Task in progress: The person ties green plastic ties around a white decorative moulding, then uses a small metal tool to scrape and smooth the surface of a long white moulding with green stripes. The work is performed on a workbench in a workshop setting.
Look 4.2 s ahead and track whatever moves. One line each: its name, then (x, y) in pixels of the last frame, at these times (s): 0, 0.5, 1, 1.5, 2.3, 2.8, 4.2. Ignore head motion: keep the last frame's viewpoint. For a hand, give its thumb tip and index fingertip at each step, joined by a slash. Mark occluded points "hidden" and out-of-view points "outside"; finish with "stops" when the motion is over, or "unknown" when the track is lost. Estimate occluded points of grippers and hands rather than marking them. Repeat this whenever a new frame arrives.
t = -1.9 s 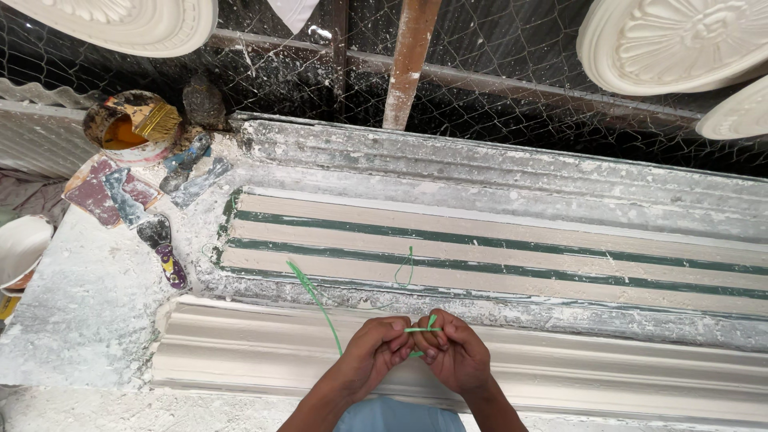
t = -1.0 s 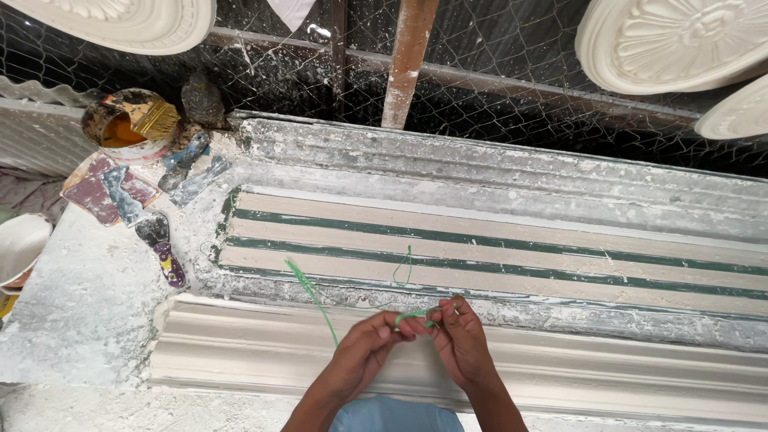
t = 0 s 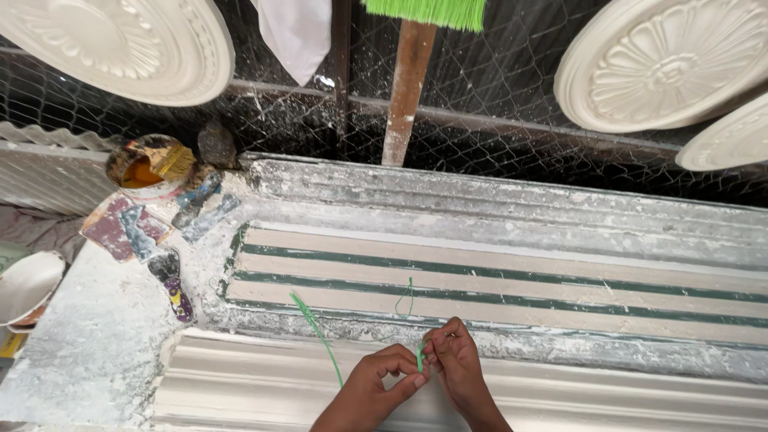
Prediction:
green plastic tie: (421, 356) (411, 331) (398, 350) (419, 369) (410, 377) (390, 356) (394, 299)
left hand: (419, 384)/(416, 388) (383, 332)/(397, 333) (390, 330)/(392, 326) (414, 398)/(411, 403) (400, 391)/(405, 401) (381, 336)/(374, 326) (331, 352)/(327, 338)
right hand: (441, 334)/(441, 339) (442, 324)/(441, 328) (416, 376)/(425, 373) (441, 355)/(440, 356) (432, 360)/(433, 363) (422, 372)/(424, 373) (439, 372)/(436, 361)

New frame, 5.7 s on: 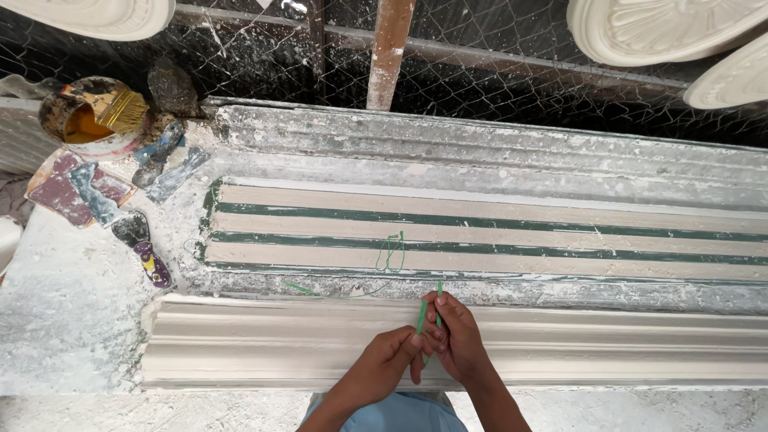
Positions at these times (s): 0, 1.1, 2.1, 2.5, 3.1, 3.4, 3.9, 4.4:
green plastic tie: (424, 319) (405, 343) (423, 302) (402, 346) (422, 340) (432, 330) (433, 322) (418, 315)
left hand: (416, 336)/(426, 357) (381, 348)/(393, 335) (410, 348)/(414, 335) (420, 386)/(425, 388) (416, 322)/(422, 328) (419, 321)/(419, 320) (425, 329)/(428, 319) (412, 315)/(417, 315)
right hand: (443, 296)/(425, 300) (416, 350)/(406, 351) (416, 321)/(406, 320) (419, 382)/(420, 384) (432, 329)/(430, 326) (434, 328)/(442, 322) (434, 324)/(435, 321) (425, 322)/(420, 312)

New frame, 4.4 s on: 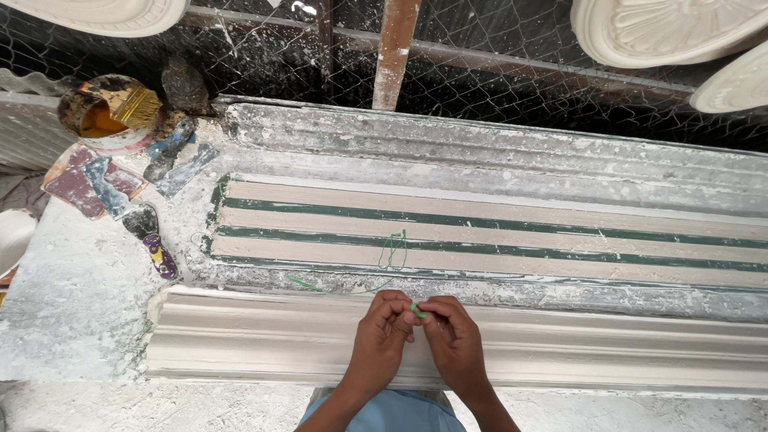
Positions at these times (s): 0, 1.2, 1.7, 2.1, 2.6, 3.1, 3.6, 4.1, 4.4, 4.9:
green plastic tie: (418, 311) (421, 312) (427, 319) (408, 326) (418, 330) (417, 324) (407, 335) (430, 326) (433, 308) (469, 314)
left hand: (412, 312)/(417, 312) (422, 317)/(421, 304) (417, 332)/(422, 343) (408, 335)/(414, 341) (411, 357)/(426, 355) (397, 339)/(407, 344) (396, 317)/(396, 315) (423, 352)/(428, 356) (420, 301)/(414, 303) (454, 332)/(464, 340)
right hand: (426, 320)/(421, 309) (453, 305)/(451, 295) (438, 322)/(435, 331) (433, 313)/(416, 319) (448, 313)/(442, 317) (447, 302)/(446, 311) (428, 328)/(436, 334) (451, 302)/(450, 309) (449, 310)/(452, 315) (466, 295)/(465, 300)

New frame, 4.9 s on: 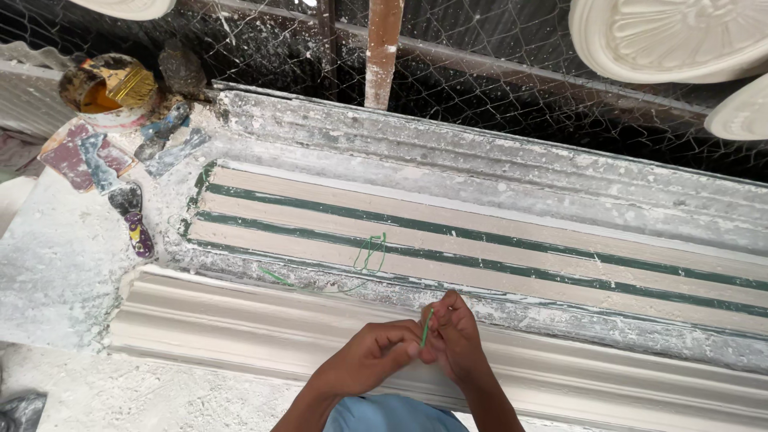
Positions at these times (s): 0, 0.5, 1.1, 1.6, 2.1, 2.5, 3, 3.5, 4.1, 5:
green plastic tie: (426, 328) (399, 304) (420, 318) (406, 311) (353, 251) stops
green plastic tie: (307, 288) (307, 288) (307, 288) (307, 288) (307, 288) (298, 287) (350, 290) (418, 294) (434, 294) (428, 311)
left hand: (414, 345)/(425, 355) (391, 283)/(384, 285) (407, 345)/(406, 347) (383, 312)/(381, 308) (343, 263)/(350, 267) (346, 295)/(342, 294) (385, 312)/(386, 304) (408, 310)/(409, 312) (420, 309)/(420, 311) (408, 330)/(427, 315)
right hand: (440, 307)/(440, 313) (410, 318)/(414, 322) (435, 302)/(434, 307) (426, 297)/(425, 302) (450, 292)/(440, 283) (448, 306)/(438, 300) (425, 324)/(402, 350) (447, 296)/(434, 308) (442, 296)/(419, 287) (426, 323)/(423, 331)

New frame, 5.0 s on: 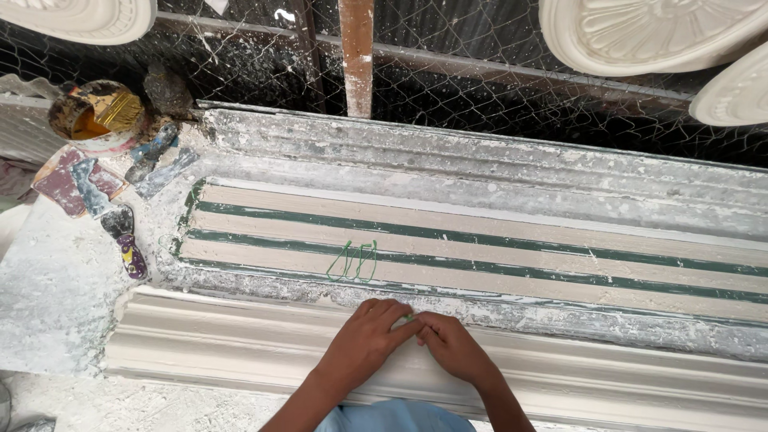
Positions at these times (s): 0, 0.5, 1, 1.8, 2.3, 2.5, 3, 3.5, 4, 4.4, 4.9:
green plastic tie: (412, 317) (430, 308) (450, 303) (432, 347) (419, 327) (424, 325) (420, 318) (403, 319) (413, 312) (416, 319) (426, 311)
left hand: (398, 336)/(416, 320) (405, 310)/(408, 305) (420, 325)/(422, 320) (435, 367)/(442, 363) (420, 313)/(424, 319) (420, 316)/(419, 317) (420, 328)/(423, 317) (406, 324)/(413, 324) (420, 321)/(422, 321) (432, 324)/(426, 309) (416, 325)/(421, 331)
right hand: (420, 328)/(417, 336) (435, 317)/(426, 298) (434, 307)/(420, 302) (440, 358)/(430, 360) (431, 320)/(429, 315) (431, 324)/(439, 314) (433, 321)/(436, 317) (420, 321)/(416, 314) (428, 316)/(426, 312) (455, 304)/(451, 297) (436, 321)/(431, 327)

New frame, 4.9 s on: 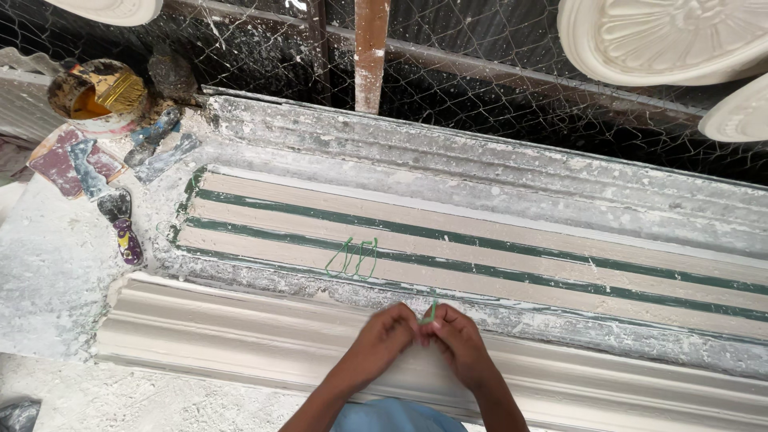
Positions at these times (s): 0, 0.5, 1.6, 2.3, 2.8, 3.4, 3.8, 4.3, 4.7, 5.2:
green plastic tie: (431, 312) (416, 320) (431, 338) (396, 318) (437, 333) (395, 321) (415, 321) (335, 251) (335, 245) (337, 251)
left hand: (414, 324)/(419, 330) (405, 325)/(413, 325) (415, 355)/(427, 367) (384, 288)/(378, 291) (422, 351)/(435, 357) (384, 296)/(378, 292) (392, 330)/(394, 331) (337, 280)/(332, 278) (340, 274)/(335, 270) (346, 280)/(346, 273)
right hand: (435, 321)/(429, 328) (423, 323)/(414, 321) (442, 315)/(443, 319) (409, 340)/(418, 341) (454, 312)/(450, 320) (415, 335)/(418, 336) (442, 312)/(434, 316) (449, 323)/(439, 320) stops

